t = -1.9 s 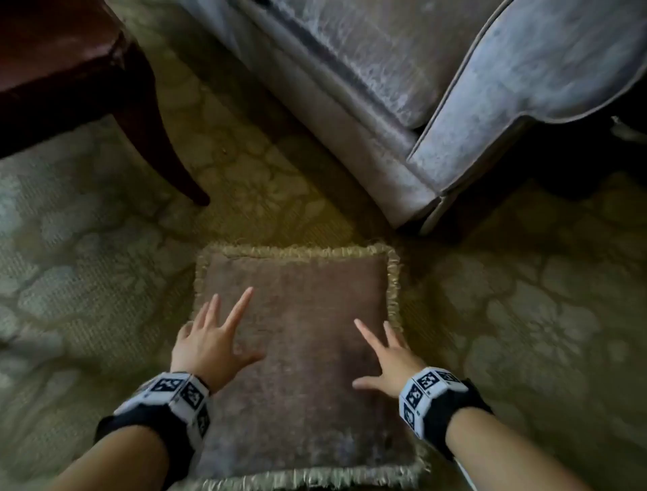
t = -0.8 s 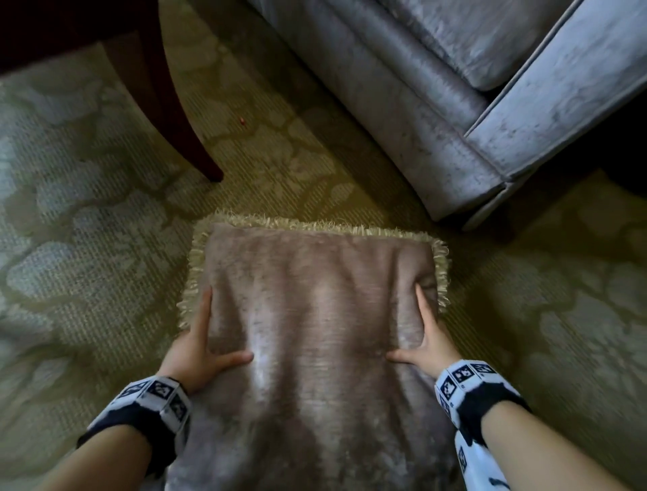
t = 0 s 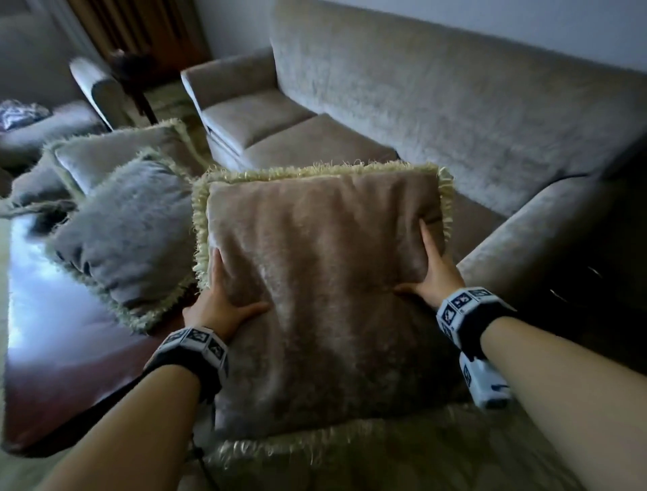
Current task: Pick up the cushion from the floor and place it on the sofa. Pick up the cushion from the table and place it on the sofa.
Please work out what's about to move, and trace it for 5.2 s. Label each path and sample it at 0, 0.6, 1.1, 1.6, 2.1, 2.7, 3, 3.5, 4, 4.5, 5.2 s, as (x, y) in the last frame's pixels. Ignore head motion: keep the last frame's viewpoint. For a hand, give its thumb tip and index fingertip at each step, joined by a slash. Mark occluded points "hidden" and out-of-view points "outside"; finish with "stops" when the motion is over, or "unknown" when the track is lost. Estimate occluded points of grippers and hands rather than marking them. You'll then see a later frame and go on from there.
brown velvet cushion with yellow fringe: (329, 299) (387, 157) (438, 146) (465, 167) (464, 184) (464, 181) (466, 171) stops
taupe velvet cushion with yellow fringe: (129, 241) (129, 241) (129, 241) (129, 241) (129, 241) (129, 241) (129, 241) (129, 241) (129, 241) (129, 241) (161, 228)
left hand: (270, 302)/(215, 245) (316, 136)/(292, 64) (395, 115)/(388, 69) (426, 131)/(424, 98) (421, 156)/(423, 121) (435, 141)/(428, 117) (407, 119)/(408, 116) (321, 84)/(319, 85) (185, 114)/(185, 117) (148, 197)/(115, 195) (128, 234)/(84, 241)
right hand: (392, 284)/(425, 217) (448, 134)/(515, 64) (484, 131)/(535, 92) (492, 155)/(540, 129) (482, 177)/(524, 159) (479, 160)/(522, 150) (474, 128)/(479, 132) (347, 64)/(352, 72) (203, 97)/(211, 102) (170, 191)/(159, 172) (177, 208)/(160, 182)

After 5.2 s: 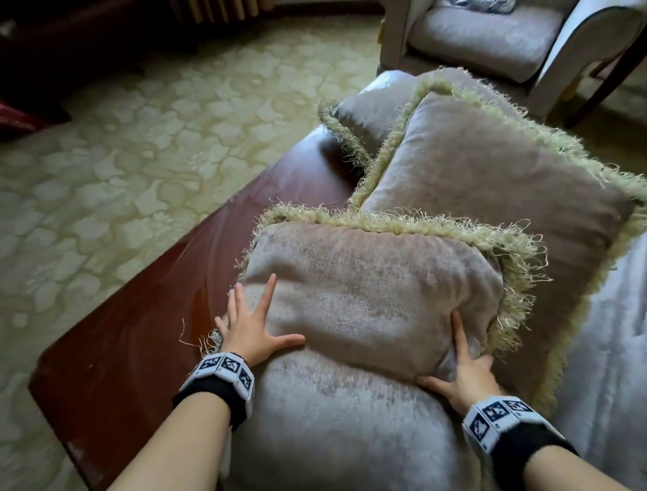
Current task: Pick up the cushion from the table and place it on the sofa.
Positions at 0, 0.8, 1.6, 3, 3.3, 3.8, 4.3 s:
taupe velvet cushion with yellow fringe: (364, 354) (367, 379) outside hidden hidden hidden outside
left hand: (309, 337)/(274, 272) (315, 359)/(259, 289) outside/(615, 182) outside outside outside unknown
right hand: (415, 378)/(459, 310) (431, 393)/(468, 316) outside unknown

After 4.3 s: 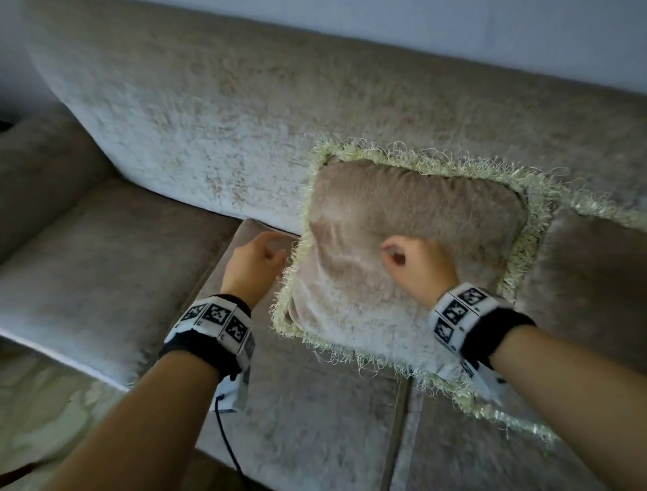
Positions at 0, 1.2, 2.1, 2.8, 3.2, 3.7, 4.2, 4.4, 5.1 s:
brown fringed cushion with loose threads: hidden hidden outside outside outside (26, 269) (177, 185) (197, 206) (213, 217)
left hand: (281, 251)/(284, 237) outside outside outside outside (5, 312)/outside (146, 206)/(107, 149) (168, 215)/(146, 165) (185, 224)/(178, 189)
right hand: (382, 251)/(379, 247) outside outside outside outside (150, 256)/(156, 184) (244, 218)/(280, 167) (252, 228)/(285, 183) (244, 233)/(264, 190)

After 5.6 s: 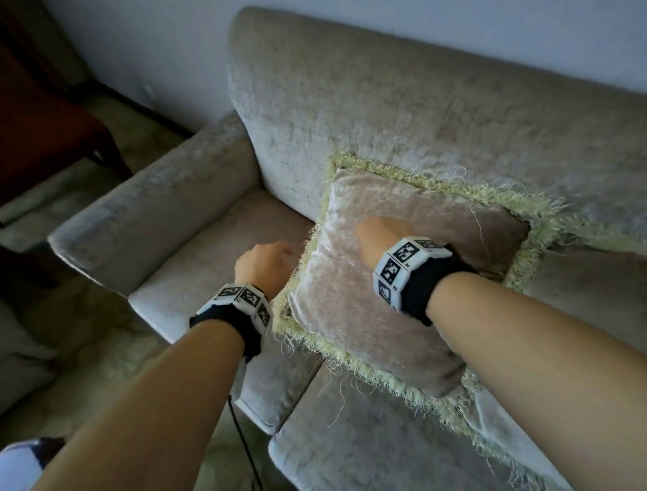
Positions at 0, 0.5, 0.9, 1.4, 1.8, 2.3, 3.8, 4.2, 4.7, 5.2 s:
grey-brown velvet cushion with yellow fringe: outside outside outside outside outside outside outside outside (85, 157) (198, 149)
left hand: (285, 258)/(294, 249) (39, 381)/(50, 356) outside outside outside outside outside outside (47, 171)/outside (165, 153)/(153, 103)
right hand: (374, 243)/(375, 254) (126, 315)/(135, 315) outside outside outside outside outside outside (174, 166)/(193, 94) (250, 182)/(289, 138)

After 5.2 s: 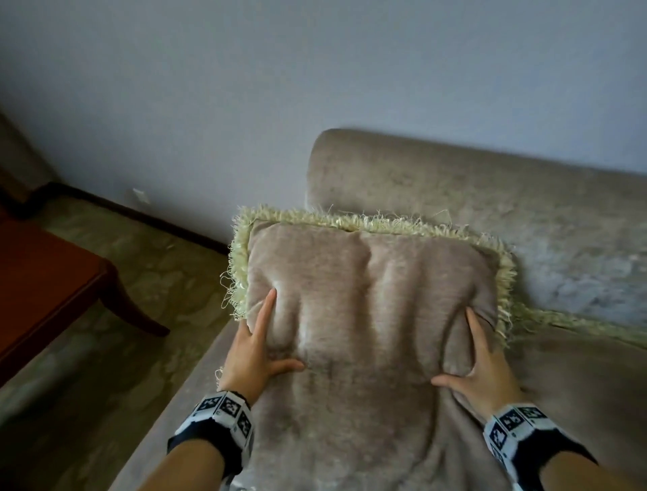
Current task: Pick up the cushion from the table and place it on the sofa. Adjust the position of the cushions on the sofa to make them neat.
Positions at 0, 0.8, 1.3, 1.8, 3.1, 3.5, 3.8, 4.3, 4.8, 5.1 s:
grey-brown velvet cushion with yellow fringe: (369, 359) (360, 368) (368, 367) (361, 358) (363, 338) (357, 334) (349, 334) (345, 333) (356, 317) (356, 317)
left hand: (309, 368)/(274, 290) (331, 391)/(296, 321) (329, 353)/(327, 294) (345, 325)/(370, 266) (300, 341)/(292, 273) (336, 361)/(313, 288) (330, 360)/(301, 294) (329, 357)/(302, 293) (514, 393)/(485, 311) outside
right hand: (431, 381)/(469, 308) (397, 394)/(428, 338) (423, 415)/(460, 357) (418, 404)/(455, 350) (426, 347)/(433, 276) (414, 352)/(413, 287) (410, 355)/(420, 288) (417, 362)/(430, 294) (588, 418)/(616, 338) outside

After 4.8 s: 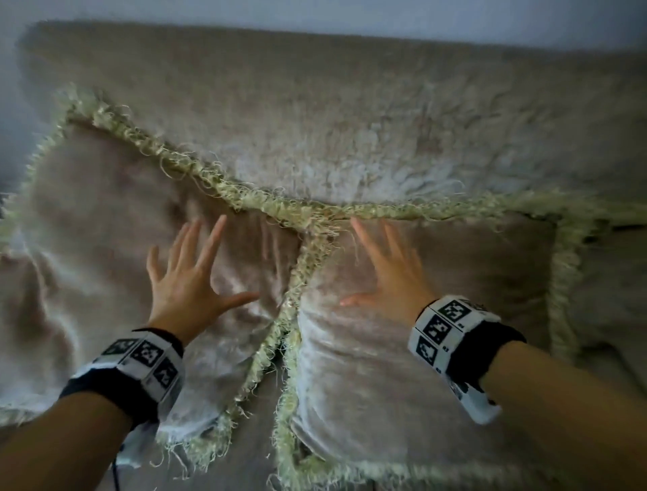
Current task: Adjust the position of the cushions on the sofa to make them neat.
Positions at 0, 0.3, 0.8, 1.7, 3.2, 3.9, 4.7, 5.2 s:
taupe velvet cushion with yellow fringe: (612, 304) (612, 304) (612, 304) (612, 304) (612, 304) (612, 304) (612, 304) outside
brown fringed cushion with loose threads: (425, 339) (425, 339) (414, 340) (469, 301) (376, 299) (343, 277) stops
left hand: (261, 296)/(221, 214) (425, 295)/(401, 220) (420, 298)/(432, 225) (469, 253)/(463, 162) (374, 326)/(339, 255) (488, 313)/(442, 257) outside outside
right hand: (335, 299)/(354, 212) (487, 325)/(524, 249) (488, 346)/(533, 283) (594, 292)/(616, 187) (439, 316)/(474, 241) (582, 339)/(616, 248) outside outside

